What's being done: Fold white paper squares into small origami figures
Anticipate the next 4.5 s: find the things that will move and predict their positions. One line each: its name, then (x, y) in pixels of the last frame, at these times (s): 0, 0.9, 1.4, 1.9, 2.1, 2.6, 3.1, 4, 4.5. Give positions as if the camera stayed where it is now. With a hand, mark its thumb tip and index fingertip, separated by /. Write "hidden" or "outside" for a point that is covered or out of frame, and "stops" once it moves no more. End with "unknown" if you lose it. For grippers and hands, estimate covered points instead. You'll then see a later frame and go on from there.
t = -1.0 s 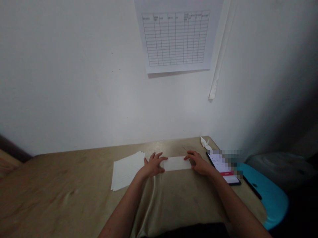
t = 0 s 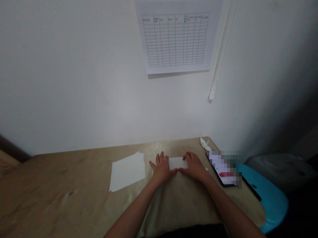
left hand: (177, 170)/(168, 158) (163, 173)/(161, 156) (166, 174)/(170, 160) (175, 171)/(176, 163) (174, 170)/(176, 164) (172, 170)/(175, 166) (174, 171)/(175, 165) (175, 175)/(176, 165) (175, 174)/(176, 165)
right hand: (180, 170)/(183, 160) (194, 169)/(185, 162) (196, 169)/(183, 161) (189, 170)/(183, 159) (188, 170)/(182, 160) (185, 167)/(183, 167) (183, 168)/(182, 168) (182, 161)/(182, 162) (183, 161)/(183, 162)

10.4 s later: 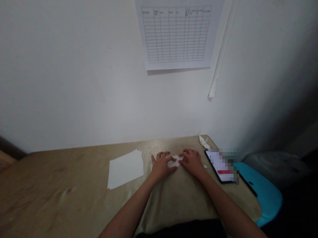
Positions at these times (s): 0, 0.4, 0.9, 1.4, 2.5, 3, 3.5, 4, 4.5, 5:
right hand: (180, 161)/(179, 156) (179, 166)/(180, 155) (183, 160)/(183, 149) (187, 154)/(184, 148) (183, 159)/(184, 152) (178, 168)/(180, 154) (179, 167)/(181, 155) (184, 160)/(182, 155) (187, 155)/(184, 153) (189, 154)/(184, 152)

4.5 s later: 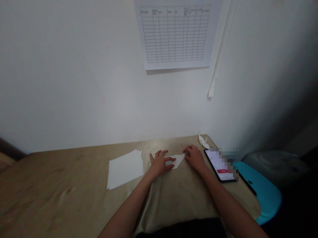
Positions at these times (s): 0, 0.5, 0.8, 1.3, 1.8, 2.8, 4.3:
folded white paper: (176, 161) (176, 161) (176, 158) (175, 155) (173, 151) (175, 160) (171, 160)
left hand: (173, 166)/(175, 160) (177, 171)/(175, 160) (174, 167)/(174, 161) (171, 158)/(172, 159) (166, 152)/(165, 146) (173, 166)/(174, 158) (169, 168)/(170, 158)
right hand: (187, 154)/(184, 152) (188, 153)/(184, 152) (186, 156)/(184, 149) (183, 157)/(181, 155) (187, 149)/(184, 150) (184, 157)/(181, 157) (177, 174)/(174, 161)

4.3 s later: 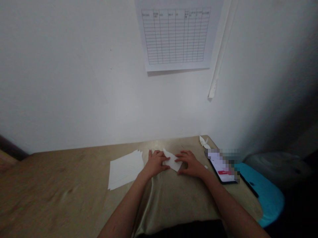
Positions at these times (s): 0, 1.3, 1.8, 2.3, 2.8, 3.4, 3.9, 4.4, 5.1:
right hand: (178, 175)/(175, 162) (180, 172)/(175, 166) (180, 162)/(180, 163) (178, 158)/(178, 160) stops

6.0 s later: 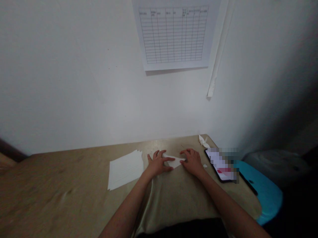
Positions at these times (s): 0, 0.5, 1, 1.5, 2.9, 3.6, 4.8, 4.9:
right hand: (183, 161)/(181, 154) (190, 160)/(182, 154) (185, 156)/(183, 154) (181, 162)/(181, 155) (183, 161)/(180, 155) (190, 154)/(185, 151) (179, 165)/(178, 155) (178, 166)/(177, 156)

